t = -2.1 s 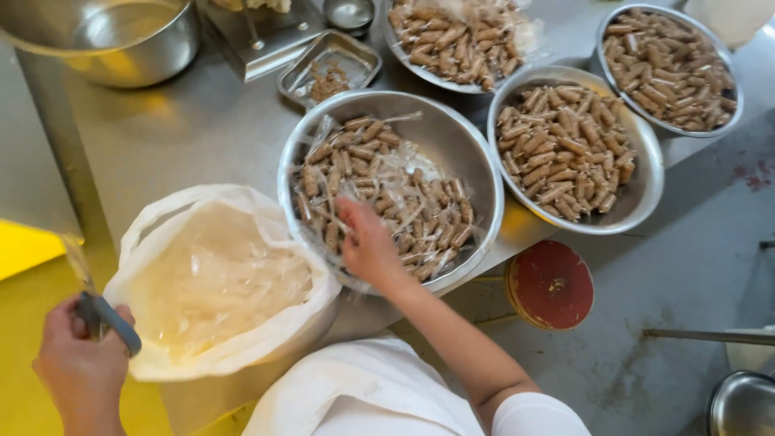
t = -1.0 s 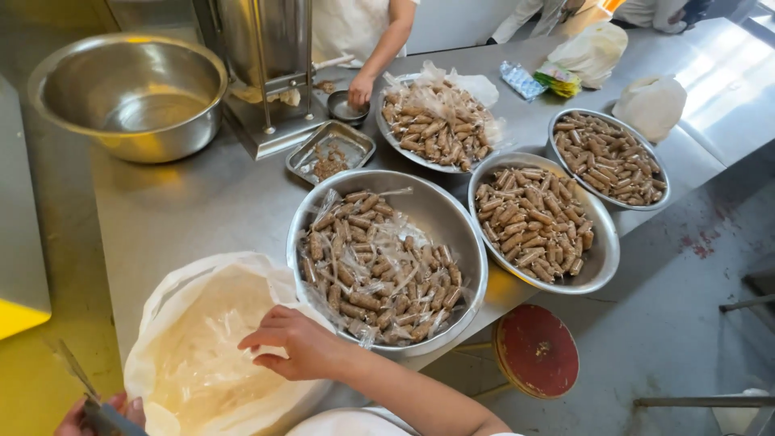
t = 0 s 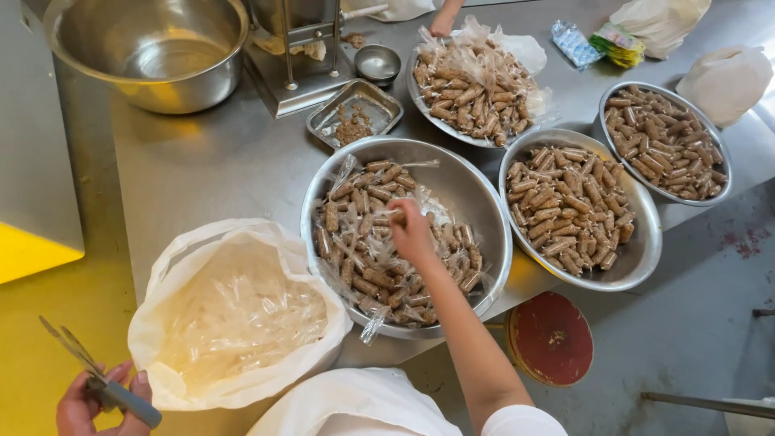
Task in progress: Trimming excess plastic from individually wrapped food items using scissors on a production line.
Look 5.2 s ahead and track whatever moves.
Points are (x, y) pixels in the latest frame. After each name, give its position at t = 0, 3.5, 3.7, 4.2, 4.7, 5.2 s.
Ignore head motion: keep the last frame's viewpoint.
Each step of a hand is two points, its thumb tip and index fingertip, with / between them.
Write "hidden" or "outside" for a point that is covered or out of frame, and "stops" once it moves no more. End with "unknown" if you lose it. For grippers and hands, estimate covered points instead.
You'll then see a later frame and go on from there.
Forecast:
grey-handled scissors: (102, 380) (285, 330) (277, 325) (279, 377) (241, 406) (250, 397)
bunch of plastic-wrapped sausages: (396, 217) (391, 191) (423, 202) (339, 271) (284, 306) (288, 265)
left hand: (143, 377)/(93, 372) (305, 334)/(294, 317) (299, 347)/(282, 327) (289, 403)/(282, 406) outside/(249, 423) outside/(264, 430)
right hand: (392, 221)/(386, 213) (396, 200)/(397, 181) (407, 207)/(415, 197) (333, 300)/(314, 265) (295, 343)/(258, 316) (298, 275)/(277, 249)

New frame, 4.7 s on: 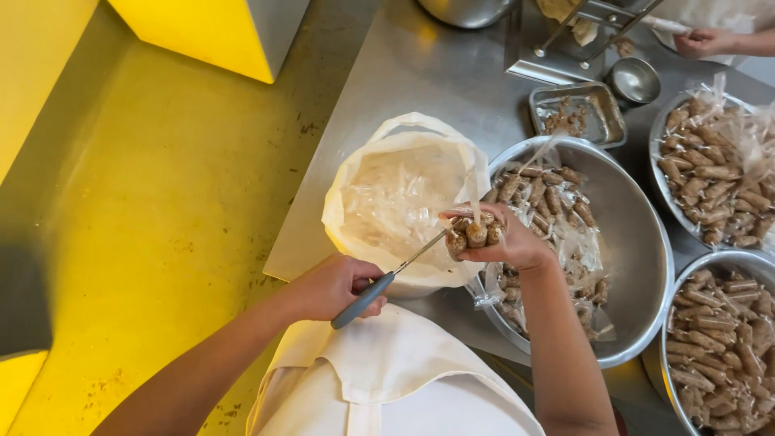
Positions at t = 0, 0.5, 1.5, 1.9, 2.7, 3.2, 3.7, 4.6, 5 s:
grey-handled scissors: (390, 277) (397, 276) (393, 268) (393, 270) (397, 270) (392, 266) (439, 291) (433, 282) (423, 272)
bunch of plastic-wrapped sausages: (473, 231) (477, 202) (470, 216) (469, 217) (471, 221) (468, 222) (522, 192) (511, 201) (502, 207)
left hand: (380, 305)/(384, 293) (385, 312)/(388, 307) (381, 303)/(386, 296) (393, 301)/(392, 304) (398, 299)/(402, 307) (397, 283)/(399, 296) (435, 320)/(433, 338) (439, 311)/(438, 325) (428, 296)/(428, 310)
right hand: (458, 266)/(447, 223) (476, 216)/(482, 184) (475, 215)/(468, 200) (473, 215)/(463, 200) (465, 213)/(469, 201) (462, 215)/(464, 206) (521, 182)/(527, 167) (508, 194)/(515, 183) (502, 199)/(504, 191)

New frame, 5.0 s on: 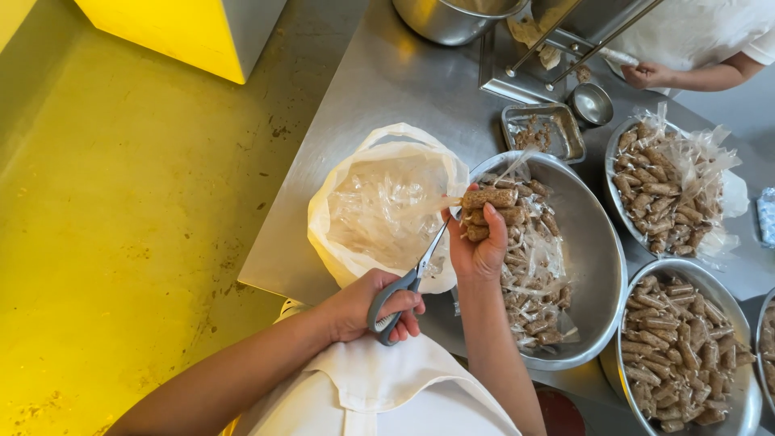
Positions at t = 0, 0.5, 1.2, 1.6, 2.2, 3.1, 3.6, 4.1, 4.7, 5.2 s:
grey-handled scissors: (415, 274) (344, 180) (419, 266) (394, 264) (404, 254) (330, 85) (406, 259) (413, 277) (384, 235) (408, 214)
bunch of plastic-wrapped sausages: (488, 212) (489, 220) (493, 214) (486, 234) hidden hidden hidden hidden hidden hidden
left hand: (420, 298)/(420, 311) (362, 215)/(369, 245) (425, 292)/(422, 301) (400, 282)/(399, 295) (412, 273)/(409, 285) (340, 105)/(360, 112) (425, 254)/(430, 277) (415, 308)/(424, 304) (396, 259)/(396, 257) (421, 240)/(416, 237)
right hand: (488, 205)/(489, 197) (498, 211)/(499, 211) (492, 201)/(494, 206) (493, 223)/(491, 222) (651, 320)/(662, 325) (552, 313)/(563, 307) (549, 309)/(558, 303) (548, 278)/(556, 267) (511, 200)/(507, 184) (517, 214)/(519, 202)

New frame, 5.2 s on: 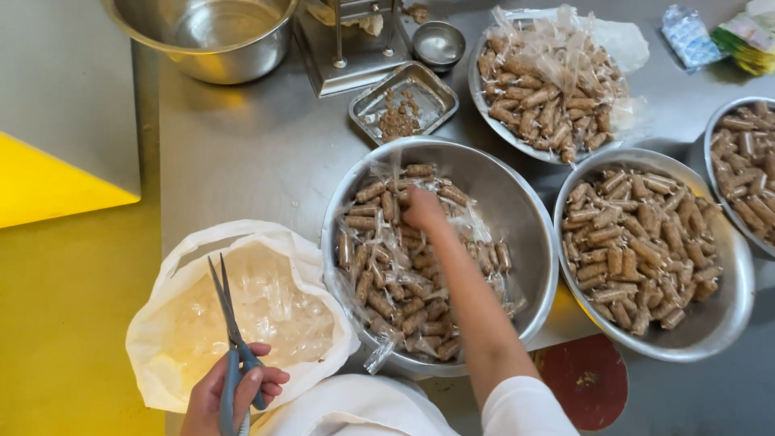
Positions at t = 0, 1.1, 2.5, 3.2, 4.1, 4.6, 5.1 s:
grey-handled scissors: (236, 344) (233, 365) (243, 422) (241, 421) (230, 434) outside (218, 419)
bunch of plastic-wrapped sausages: (404, 200) (401, 189) (320, 306) (284, 331) (289, 309) (269, 327) (289, 318)
left hand: (258, 366)/(266, 353) (255, 377)/(258, 366) outside outside outside outside outside
right hand: (412, 213)/(410, 199) (391, 198)/(412, 177) (312, 338)/(295, 296) (288, 364)/(270, 324) (306, 311)/(275, 289) (281, 315)/(254, 303) (301, 313)/(279, 299)

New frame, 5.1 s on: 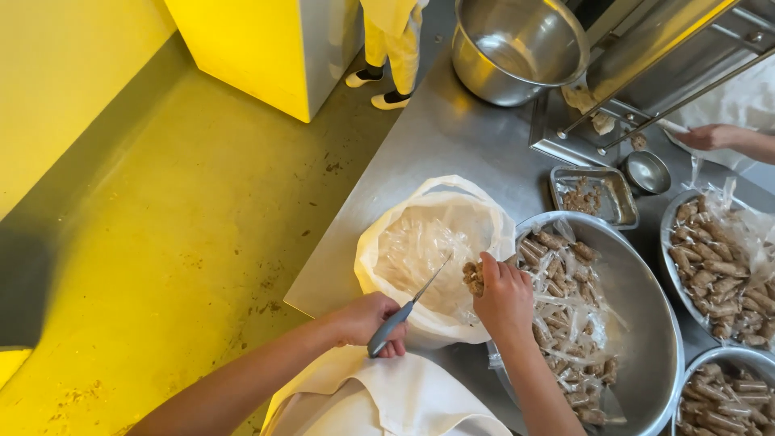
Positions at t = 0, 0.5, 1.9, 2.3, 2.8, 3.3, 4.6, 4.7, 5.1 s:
grey-handled scissors: (409, 305) (420, 310) (465, 328) (464, 328) (459, 325) (441, 330) (451, 322) (448, 320) (444, 318)
bunch of plastic-wrapped sausages: (477, 277) (473, 279) (527, 272) (528, 273) (528, 273) outside (516, 275) (518, 275) (508, 277)
left hand: (409, 336)/(406, 337) (414, 334)/(411, 334) (467, 354)/(468, 372) (465, 353)/(462, 372) (463, 350)/(458, 363) (442, 354)/(442, 366) (456, 347)/(455, 357) (453, 344)/(452, 356) (447, 345)/(448, 354)
right hand: (486, 280)/(484, 259) (481, 280)/(475, 262) (523, 268)/(527, 253) (524, 270)/(525, 257) (529, 266)/(530, 258) outside (511, 264)/(514, 265) (513, 266)/(517, 265) (500, 271)/(508, 269)

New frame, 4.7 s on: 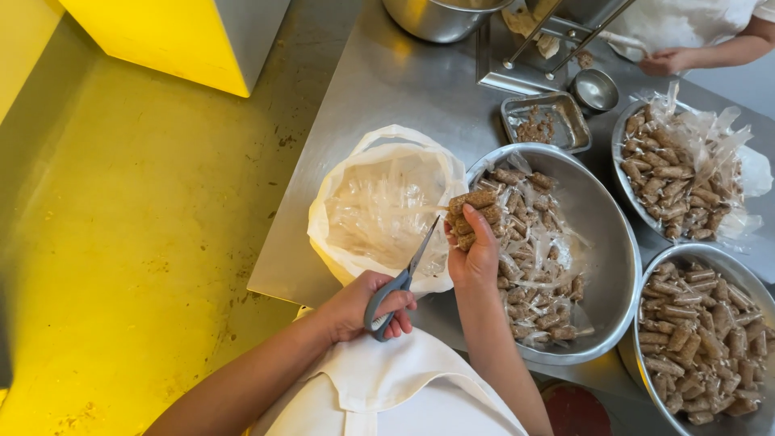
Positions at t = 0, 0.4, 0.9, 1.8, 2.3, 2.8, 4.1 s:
grey-handled scissors: (406, 275) (401, 274) (414, 293) (410, 259) (408, 243) (472, 248) (464, 244)
bunch of plastic-wrapped sausages: (472, 217) (464, 220) (484, 205) (492, 232) (604, 277) hidden hidden
left hand: (413, 297)/(415, 308) (406, 300)/(411, 308) (410, 319)/(413, 336) (422, 262)/(425, 278) (415, 251)/(418, 261) (483, 264)/(481, 272) (478, 259)/(479, 266)
right hand: (465, 208)/(471, 207) (454, 215)/(463, 213) (489, 194)/(491, 195) (490, 225)/(490, 230) (636, 278)/(611, 271) (588, 268)/(586, 268) (554, 217)/(539, 195)

